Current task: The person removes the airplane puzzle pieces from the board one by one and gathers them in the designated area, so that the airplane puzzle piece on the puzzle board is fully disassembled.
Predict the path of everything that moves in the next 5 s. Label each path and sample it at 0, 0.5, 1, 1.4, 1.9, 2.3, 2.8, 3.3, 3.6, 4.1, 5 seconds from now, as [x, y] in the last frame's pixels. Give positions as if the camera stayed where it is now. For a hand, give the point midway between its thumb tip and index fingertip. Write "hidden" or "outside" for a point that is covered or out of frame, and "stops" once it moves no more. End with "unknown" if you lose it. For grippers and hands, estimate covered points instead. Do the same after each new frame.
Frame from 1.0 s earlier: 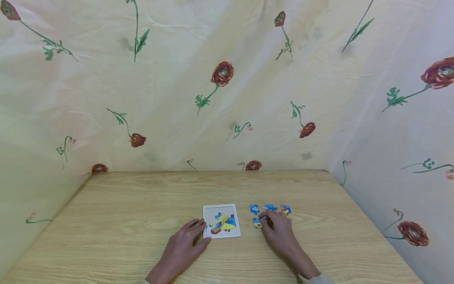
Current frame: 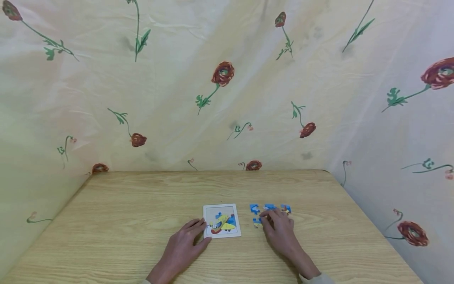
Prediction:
mostly yellow puzzle piece with blue tabs: [221, 218] [221, 218] [221, 218] [221, 218] [220, 218] [220, 217] [220, 216] [221, 216] [223, 215] [231, 215] [253, 218]
right hand: [268, 218] [262, 215] [240, 217] [231, 217] [227, 217] [227, 216] [226, 214] [227, 214] [230, 213] [238, 213] [260, 216]

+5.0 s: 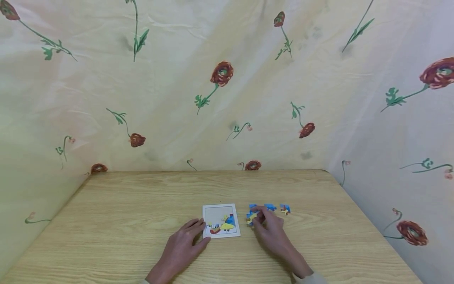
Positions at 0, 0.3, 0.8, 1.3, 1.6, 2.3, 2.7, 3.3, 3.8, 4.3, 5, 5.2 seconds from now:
mostly yellow puzzle piece with blue tabs: [252, 219] [259, 218] [269, 220] [273, 221] stops
right hand: [260, 216] [267, 217] [276, 218] [280, 218] [281, 218] [281, 220] [279, 216] [249, 218] [235, 217] stops

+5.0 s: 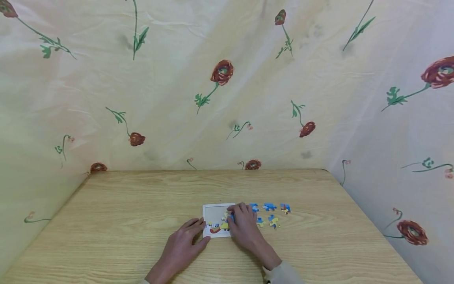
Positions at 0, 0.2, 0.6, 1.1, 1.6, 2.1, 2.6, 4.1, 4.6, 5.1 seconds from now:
blue and yellow puzzle piece with red spot: [228, 217] [229, 218] [228, 218] [228, 217] [231, 216] [245, 217] [260, 217] [287, 221] stops
right hand: [235, 215] [235, 216] [236, 216] [236, 216] [238, 214] [252, 216] [267, 216] [297, 219] stops

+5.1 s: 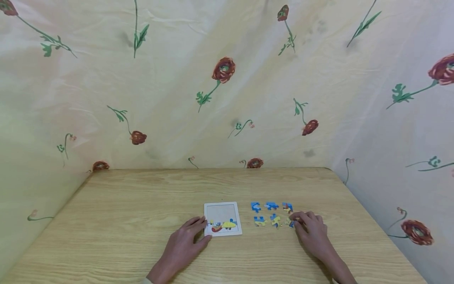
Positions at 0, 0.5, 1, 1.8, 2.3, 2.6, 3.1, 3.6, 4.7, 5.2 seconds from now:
white puzzle piece with red airplane nose: [214, 227] [214, 227] [214, 227] [214, 227] [214, 227] [214, 227] [212, 227] [211, 227] [212, 226] [222, 225]
right hand: [300, 221] [301, 216] [289, 213] [242, 219] [227, 223] [225, 224] [220, 226] [220, 225] [219, 223] [229, 222]

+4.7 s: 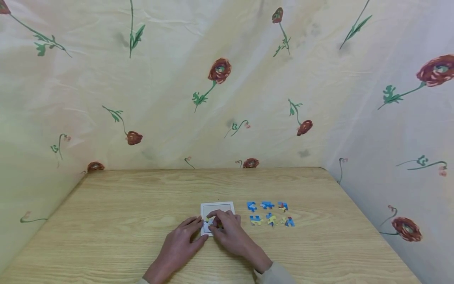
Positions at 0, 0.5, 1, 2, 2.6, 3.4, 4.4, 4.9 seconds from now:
white puzzle piece with red airplane nose: [209, 226] [219, 225] [231, 225] [253, 235] [261, 240] [261, 241] hidden hidden
right hand: [215, 223] [225, 221] [237, 224] [259, 232] [268, 238] [268, 238] [261, 229] [244, 229]

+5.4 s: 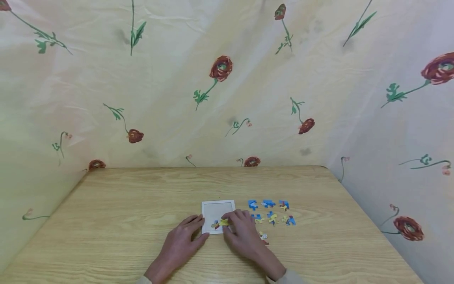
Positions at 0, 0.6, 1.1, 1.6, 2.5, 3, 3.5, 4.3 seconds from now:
white and yellow puzzle piece with blue and red marks: [219, 224] [219, 224] [219, 224] [219, 224] [218, 223] [218, 223] [218, 223] [234, 223]
right hand: [230, 224] [223, 226] [224, 225] [224, 225] [223, 224] [225, 223] [225, 223] [243, 224]

